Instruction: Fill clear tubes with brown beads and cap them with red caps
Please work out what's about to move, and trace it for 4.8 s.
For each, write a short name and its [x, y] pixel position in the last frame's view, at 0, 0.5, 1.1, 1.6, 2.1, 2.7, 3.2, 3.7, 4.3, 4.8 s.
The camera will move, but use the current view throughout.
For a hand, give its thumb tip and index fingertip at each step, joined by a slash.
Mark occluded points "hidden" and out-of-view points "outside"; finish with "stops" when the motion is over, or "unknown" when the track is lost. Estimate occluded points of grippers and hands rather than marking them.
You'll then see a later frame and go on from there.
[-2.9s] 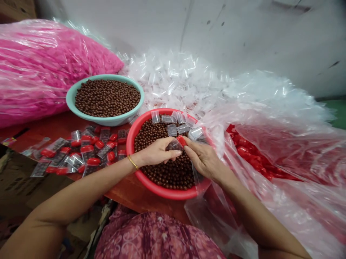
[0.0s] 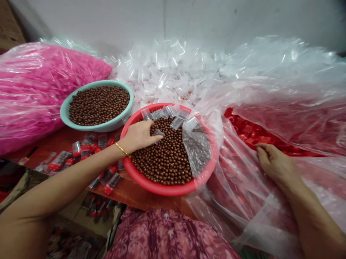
clear plastic tube: [158, 134] [160, 140] [163, 139] [166, 139] [161, 133] [162, 137] [160, 140] [168, 149] [176, 150] [115, 154]
red cap: hidden hidden hidden [288, 139] [184, 133] [164, 132] [161, 138] [170, 147] [173, 151] [114, 149]
left hand: [163, 137]/[152, 129] [160, 144]/[155, 142] [162, 146]/[167, 146] [170, 146]/[169, 137] [168, 143]/[166, 135] [168, 144]/[165, 138] [165, 148]/[162, 145] [165, 158]/[162, 156] [173, 159]/[171, 151] [120, 154]/[117, 153]
right hand: [257, 150]/[253, 147] [256, 150]/[253, 147] [257, 151]/[253, 147] [284, 146]/[286, 145] [188, 137]/[187, 139] [173, 138]/[161, 128] [167, 145]/[157, 137] [170, 115]/[152, 118] [168, 118]/[152, 122] [197, 141]/[188, 140]

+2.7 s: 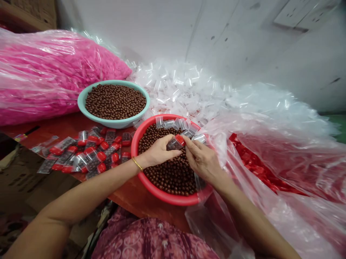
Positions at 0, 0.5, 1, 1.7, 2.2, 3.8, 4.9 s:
clear plastic tube: [174, 145] [171, 147] [176, 157] [183, 160] [126, 151] [166, 159] hidden
red cap: [180, 140] [177, 145] [183, 156] [186, 160] [128, 145] [168, 154] hidden
left hand: [182, 153]/[179, 146] [178, 155]/[174, 152] [175, 165]/[172, 163] [182, 168]/[180, 160] [133, 152]/[129, 150] [174, 163]/[167, 143] [125, 167]/[124, 153]
right hand: [187, 148]/[178, 136] [182, 153]/[172, 143] [191, 127]/[170, 125] [193, 129]/[170, 129] [209, 156]/[199, 153] [162, 171]/[164, 147] unknown

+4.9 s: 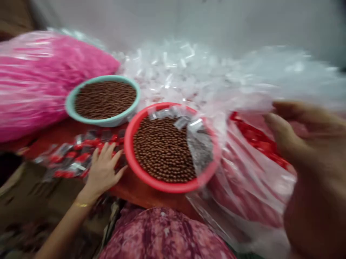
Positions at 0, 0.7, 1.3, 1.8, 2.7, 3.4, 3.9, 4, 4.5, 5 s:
clear plastic tube: [152, 114] [152, 114] [152, 114] [159, 119] [178, 131] [174, 133] [172, 132] [171, 132] [172, 139] [177, 150]
red cap: hidden hidden hidden hidden [265, 123] [196, 125] [177, 124] [176, 124] [177, 135] [184, 149]
left hand: [125, 163]/[123, 150] [123, 170]/[123, 158] [91, 182]/[95, 171] [156, 116]/[157, 118] [185, 139]/[183, 133] [182, 142]/[180, 136] [178, 140]/[177, 136] [177, 139]/[177, 135] [178, 146]/[174, 144] [179, 158]/[176, 156]

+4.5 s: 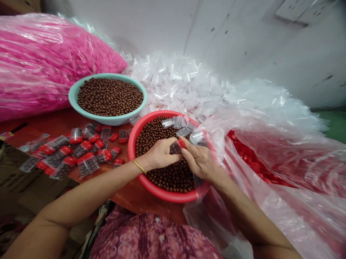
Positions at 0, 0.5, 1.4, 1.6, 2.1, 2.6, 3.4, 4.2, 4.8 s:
clear plastic tube: [175, 147] [178, 159] [94, 147] hidden hidden hidden hidden hidden hidden
red cap: [182, 144] [187, 158] [102, 143] [101, 144] hidden hidden hidden hidden hidden
clear plastic tube: [168, 122] [168, 122] [168, 122] [168, 122] [171, 124] [173, 129] [177, 140] [175, 136] [175, 139]
red cap: hidden hidden hidden hidden hidden hidden [280, 167] [198, 144] [186, 145]
red cap: hidden hidden hidden hidden hidden hidden hidden [185, 156] [177, 159]
left hand: [182, 155]/[177, 152] [180, 167]/[177, 165] [99, 149]/[92, 151] [110, 141]/[110, 137] [167, 122]/[174, 124] [176, 130]/[177, 133] [181, 148]/[182, 144] [187, 146]/[181, 138] [187, 150]/[182, 145]
right hand: [184, 150]/[175, 136] [189, 125]/[169, 123] [238, 150]/[241, 151] [235, 153]/[241, 154] [249, 164]/[254, 164] [245, 165]/[248, 165] [265, 162]/[272, 158] [189, 147]/[190, 138] [177, 152]/[176, 141]

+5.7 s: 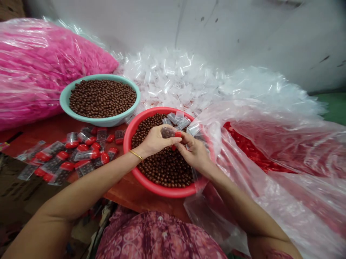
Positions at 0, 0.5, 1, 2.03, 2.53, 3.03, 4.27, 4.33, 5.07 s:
clear plastic tube: [168, 132] [168, 135] [169, 140] [173, 155] hidden hidden hidden hidden hidden
red cap: [178, 135] [184, 129] [173, 136] [177, 154] hidden hidden hidden hidden hidden
red cap: hidden hidden hidden hidden hidden hidden [278, 138] [283, 137] [179, 134]
left hand: [184, 140]/[177, 133] [182, 142]/[175, 139] [173, 149]/[171, 148] [173, 159]/[173, 156] unknown
right hand: [175, 142]/[170, 134] [185, 133]/[178, 127] [175, 143]/[167, 134] [176, 128]/[163, 115] [240, 141]/[238, 141] [239, 149]/[243, 149] [261, 141]/[265, 144] [259, 140]/[267, 144] [183, 142]/[178, 134]

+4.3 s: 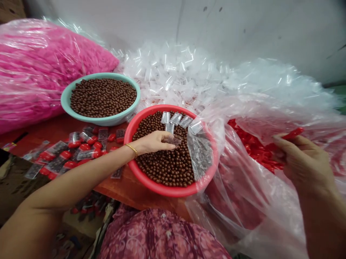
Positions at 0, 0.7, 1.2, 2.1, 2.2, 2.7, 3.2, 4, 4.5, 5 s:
red cap: hidden hidden hidden hidden hidden hidden hidden [190, 133] [196, 129] [214, 133]
red cap: [156, 141] [156, 141] [156, 141] [156, 141] [156, 141] [158, 141] [159, 141] [189, 145] [194, 144] [196, 139]
clear plastic tube: [172, 140] [172, 138] [171, 141] [173, 151] [173, 153] [160, 143] hidden hidden hidden hidden
red cap: [292, 134] [179, 133] [177, 136] [182, 151] [180, 152] [170, 140] hidden hidden hidden hidden
clear plastic tube: [165, 117] [165, 117] [165, 117] [165, 117] [165, 117] [165, 117] [165, 117] [150, 123] [172, 149] [178, 143]
left hand: [174, 148]/[178, 144] [176, 148]/[180, 140] [175, 150]/[178, 142] [172, 160]/[169, 157] [171, 161]/[169, 159] [164, 149]/[159, 147] [77, 161]/[79, 163] [150, 123]/[146, 124] [168, 152]/[168, 154] [182, 150]/[182, 142]
right hand: [265, 137]/[274, 141] [184, 141]/[178, 132] [183, 147]/[176, 134] [188, 125]/[170, 125] [178, 125]/[164, 122] [180, 111]/[156, 119] [163, 141]/[166, 142] [185, 139]/[186, 141] [192, 134]/[189, 137] [198, 133]/[200, 135]

